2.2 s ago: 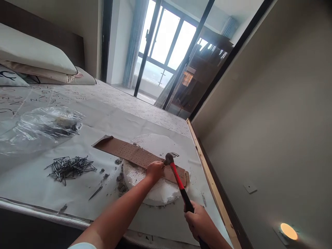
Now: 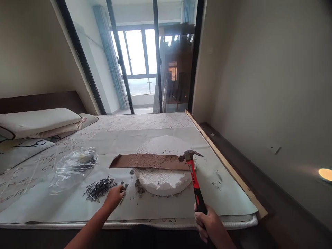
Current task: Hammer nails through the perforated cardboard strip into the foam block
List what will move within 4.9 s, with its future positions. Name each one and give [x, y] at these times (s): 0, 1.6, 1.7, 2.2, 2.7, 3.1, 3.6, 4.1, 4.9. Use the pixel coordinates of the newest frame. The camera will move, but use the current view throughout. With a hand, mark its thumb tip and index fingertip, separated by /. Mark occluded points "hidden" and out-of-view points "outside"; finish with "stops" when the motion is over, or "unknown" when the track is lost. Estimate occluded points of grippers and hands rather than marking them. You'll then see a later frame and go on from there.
red and black claw hammer: [197, 189] [190, 181] [189, 177] [178, 171] [181, 167] [179, 169] [179, 167] [180, 170] [182, 178]
left hand: [125, 192]/[126, 191] [168, 159]/[169, 162] [168, 159]/[169, 162] [168, 160]/[170, 163] [167, 160]/[170, 163] [168, 161]/[170, 163] [168, 160]/[169, 163] [168, 160]/[170, 163] [127, 177]/[130, 177]
right hand: [195, 212]/[196, 211] [191, 204]/[192, 204] [190, 202]/[191, 201] [184, 191]/[186, 191] [182, 189]/[182, 189] [183, 191]/[183, 189] [183, 188]/[182, 187] [186, 191]/[184, 190] [186, 202]/[183, 202]

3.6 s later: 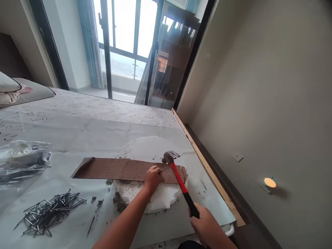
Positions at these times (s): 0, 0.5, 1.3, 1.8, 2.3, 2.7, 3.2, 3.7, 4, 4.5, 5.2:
red and black claw hammer: [184, 189] [182, 191] [184, 201] [180, 196] [183, 225] [201, 235] [193, 186] [198, 185] [199, 188] [202, 199] [195, 191]
small steel nail: hidden hidden hidden hidden hidden hidden [142, 219] [149, 221] [152, 220] [169, 180] [167, 173]
left hand: [161, 172]/[162, 175] [161, 172]/[163, 175] [107, 203]/[110, 201] [86, 226]/[90, 222] [83, 234]/[89, 229] [92, 228]/[98, 219] [142, 221]/[146, 217] [148, 222]/[151, 219] [154, 221]/[156, 217] [172, 180]/[169, 177] [168, 169]/[168, 170]
right hand: [191, 220]/[190, 219] [192, 220]/[190, 219] [192, 237]/[189, 237] [188, 228]/[189, 226] outside outside [195, 221]/[195, 216] [198, 214]/[197, 210] [201, 220]/[201, 217] [203, 223]/[202, 217] [197, 216]/[196, 212]

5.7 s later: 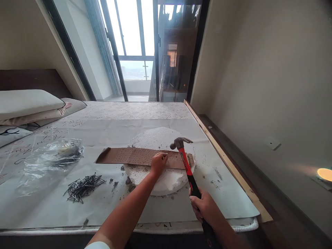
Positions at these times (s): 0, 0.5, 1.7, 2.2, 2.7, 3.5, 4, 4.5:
red and black claw hammer: [190, 176] [190, 172] [183, 175] [191, 169] [182, 177] [182, 179] [187, 176] [187, 188]
left hand: [167, 156]/[168, 156] [166, 157]/[168, 157] [165, 160]/[167, 161] [165, 161]/[167, 162] [165, 162]/[167, 162] [163, 162]/[165, 159] [157, 157]/[159, 155] [99, 197]/[102, 198]
right hand: [189, 198]/[190, 196] [196, 199]/[197, 196] [193, 199]/[193, 195] [194, 199]/[195, 198] [194, 201]/[195, 199] [194, 204]/[193, 202] [193, 205]/[193, 203] unknown

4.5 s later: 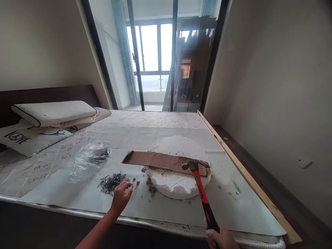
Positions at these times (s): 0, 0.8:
red and black claw hammer: [207, 188] [207, 207]
left hand: [133, 186]/[133, 188] [129, 204]/[132, 202]

